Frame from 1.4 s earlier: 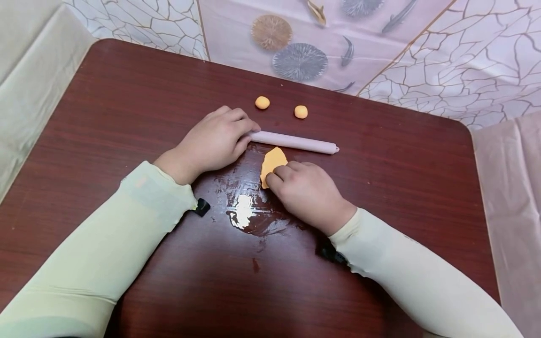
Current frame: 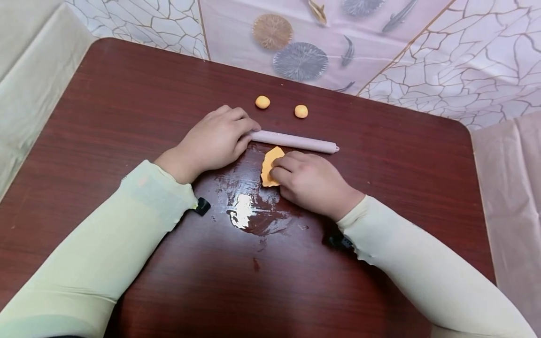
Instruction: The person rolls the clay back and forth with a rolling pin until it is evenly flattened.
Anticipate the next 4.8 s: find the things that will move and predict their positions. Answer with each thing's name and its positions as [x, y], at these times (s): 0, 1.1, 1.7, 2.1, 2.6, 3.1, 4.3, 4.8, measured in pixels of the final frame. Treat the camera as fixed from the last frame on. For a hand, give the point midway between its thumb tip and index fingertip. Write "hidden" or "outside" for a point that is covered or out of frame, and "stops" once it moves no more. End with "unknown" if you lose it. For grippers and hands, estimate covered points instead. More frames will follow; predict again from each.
pale pink rolling pin: [283, 140] [283, 139] [283, 140] [283, 140] [283, 139] [266, 136] stops
ragged flat orange clay piece: [271, 169] [275, 165] [274, 176] [274, 176] [274, 175] [273, 177] [272, 179] [272, 182]
right hand: [285, 177] [285, 177] [295, 165] [295, 168] [291, 163] [277, 157] [274, 163] [277, 168]

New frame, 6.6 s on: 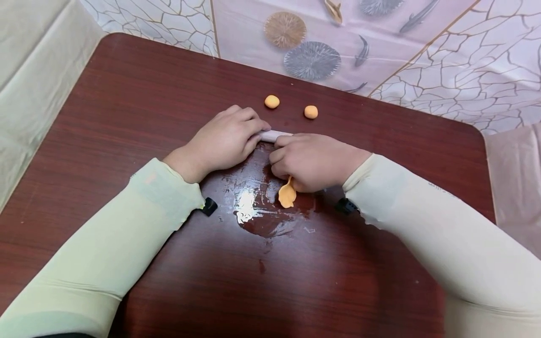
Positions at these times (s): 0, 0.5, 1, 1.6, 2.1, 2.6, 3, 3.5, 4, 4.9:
ragged flat orange clay piece: [287, 190] [296, 175] [294, 175] [292, 183] [291, 172] [278, 174] [275, 170] [273, 170] [274, 158] [278, 165]
right hand: [297, 177] [304, 171] [299, 169] [294, 171] [301, 169] [291, 164] [294, 164] [295, 168] [289, 164] [291, 161]

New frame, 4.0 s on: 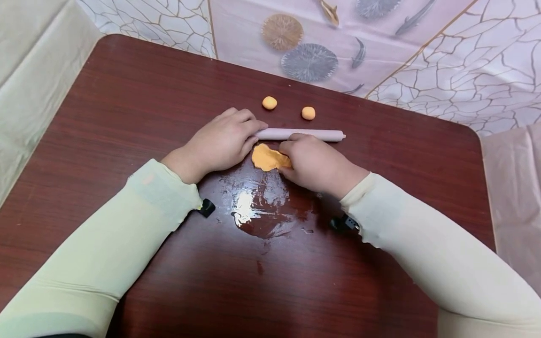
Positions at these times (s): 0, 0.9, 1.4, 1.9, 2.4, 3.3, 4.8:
pale pink rolling pin: [288, 134] [289, 134] [261, 135] [288, 135] stops
ragged flat orange clay piece: [271, 159] [275, 166] [284, 130] [330, 147] [372, 154] [387, 133] [385, 142]
smooth orange clay piece: [309, 113] [309, 113] [309, 113] [309, 113] [309, 113] [309, 113] [303, 127]
right hand: [287, 165] [289, 162] [297, 131] [338, 140] [376, 136] [370, 142] [304, 128]

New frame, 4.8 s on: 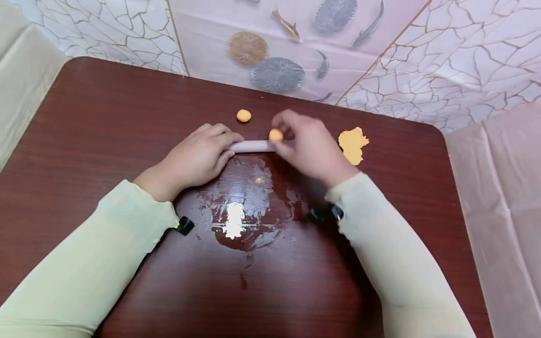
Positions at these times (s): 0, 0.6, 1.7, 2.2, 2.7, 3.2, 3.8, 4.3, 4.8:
pale pink rolling pin: [264, 146] [264, 146] [263, 160] [261, 181] [258, 187] [257, 190] [256, 179] [254, 172] [255, 178]
smooth orange clay piece: [276, 136] [259, 188] [259, 189] [259, 189] [259, 191] [259, 189] [258, 188] stops
left hand: [245, 146] [245, 146] [243, 153] [243, 169] [238, 174] [244, 158] [246, 132] [249, 120] [253, 133]
right hand: [276, 137] [264, 190] [295, 164] [293, 185] [289, 182] [287, 166] [287, 144] [289, 133] [284, 142]

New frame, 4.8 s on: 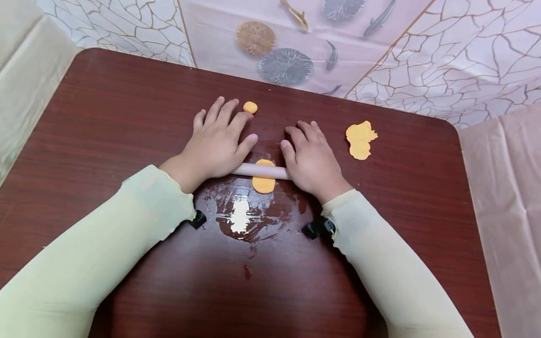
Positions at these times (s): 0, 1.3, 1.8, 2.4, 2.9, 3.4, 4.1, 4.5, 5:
pale pink rolling pin: [260, 171] [263, 193] [261, 200] [262, 180] [266, 163] [265, 158] [263, 185] [262, 200] [263, 194]
left hand: [259, 126] [263, 212] [257, 228] [266, 181] [267, 143] [266, 127] [262, 185] unknown
right hand: [291, 135] [278, 194] [275, 208] [282, 153] [290, 117] [292, 105] [269, 176] [268, 210] [270, 187]

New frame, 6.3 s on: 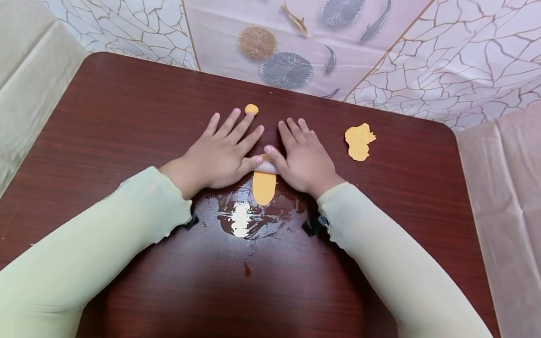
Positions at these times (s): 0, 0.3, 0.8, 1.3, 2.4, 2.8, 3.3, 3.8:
pale pink rolling pin: [265, 167] [264, 179] [262, 196] [264, 182] [265, 162] [264, 177] [264, 198] [264, 190]
left hand: [267, 143] [264, 174] unknown
right hand: [279, 135] [273, 169] [270, 208] [274, 168] [283, 124] [276, 163] [274, 212] [275, 187]

